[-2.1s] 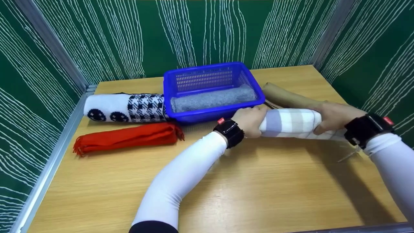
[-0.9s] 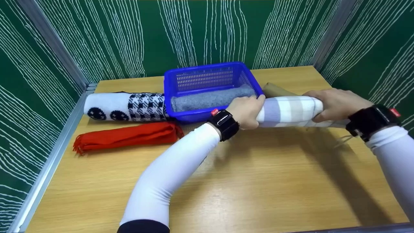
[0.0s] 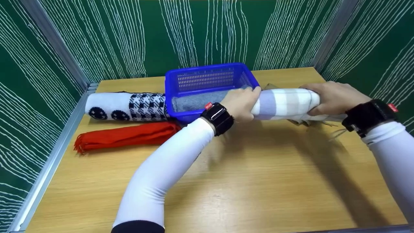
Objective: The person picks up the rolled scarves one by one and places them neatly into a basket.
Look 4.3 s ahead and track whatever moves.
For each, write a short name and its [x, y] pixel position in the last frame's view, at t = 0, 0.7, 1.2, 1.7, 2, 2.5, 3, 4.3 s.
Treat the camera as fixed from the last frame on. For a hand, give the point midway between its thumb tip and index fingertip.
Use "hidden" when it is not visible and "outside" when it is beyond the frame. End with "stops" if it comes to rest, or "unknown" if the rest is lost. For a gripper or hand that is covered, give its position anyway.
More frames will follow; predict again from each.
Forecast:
rolled white and lavender plaid scarf: [289, 104] [282, 97] [276, 92] [270, 90] [266, 89] [260, 87] [254, 85] [240, 80]
left hand: [263, 104] [257, 99] [249, 93] [243, 91] [240, 90] [234, 87] [229, 87] [215, 81]
right hand: [310, 104] [306, 97] [299, 91] [292, 88] [291, 87] [284, 86] [280, 85] [267, 77]

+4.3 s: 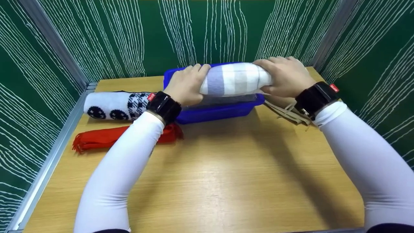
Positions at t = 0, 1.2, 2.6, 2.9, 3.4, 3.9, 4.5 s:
rolled white and lavender plaid scarf: [238, 80] [226, 74] [216, 71] [216, 71] [213, 71] stops
left hand: [213, 80] [201, 77] [193, 74] stops
right hand: [265, 77] [252, 71] [241, 68] [241, 68] [238, 68] stops

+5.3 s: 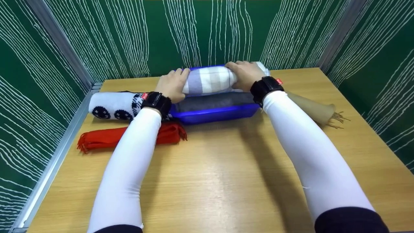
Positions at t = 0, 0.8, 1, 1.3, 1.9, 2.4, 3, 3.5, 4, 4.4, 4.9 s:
right hand: [237, 78] [237, 82] [238, 82] [244, 81] [247, 78] [247, 76] [253, 71] [251, 71] [250, 75] stops

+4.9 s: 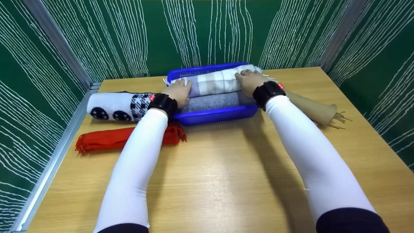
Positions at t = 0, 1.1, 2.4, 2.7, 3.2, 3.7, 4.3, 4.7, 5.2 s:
left hand: [198, 86] [196, 84] [211, 91] [214, 92] [221, 95] [227, 97] [236, 104] [240, 107] [244, 110]
right hand: [248, 78] [263, 73] [283, 78] [286, 82] [294, 87] [301, 90] [308, 100] [312, 104] [311, 108]

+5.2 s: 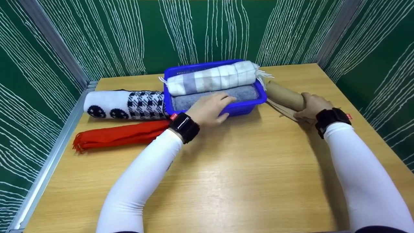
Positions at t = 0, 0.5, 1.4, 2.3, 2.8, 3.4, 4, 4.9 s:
rolled tan fringed scarf: [299, 102] [298, 102] [297, 105] [296, 110] [293, 111] [291, 115] [286, 118] [283, 123]
left hand: [241, 106] [245, 107] [261, 112] [274, 121] [275, 123] [273, 123] [275, 123] [278, 124]
right hand: [308, 103] [306, 105] [309, 107] [307, 111] [305, 114] [305, 116] [304, 119] [301, 123]

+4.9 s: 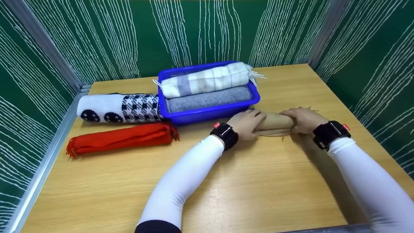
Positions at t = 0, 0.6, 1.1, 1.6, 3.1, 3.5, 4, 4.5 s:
rolled tan fringed scarf: [276, 122] [274, 125] [273, 126] [273, 124] [270, 114] [264, 111] [256, 107] [249, 104]
left hand: [271, 124] [270, 127] [265, 128] [262, 128] [259, 119] [254, 116] [246, 113] [239, 110]
right hand: [294, 122] [290, 125] [288, 126] [288, 125] [286, 113] [282, 109] [274, 105] [269, 102]

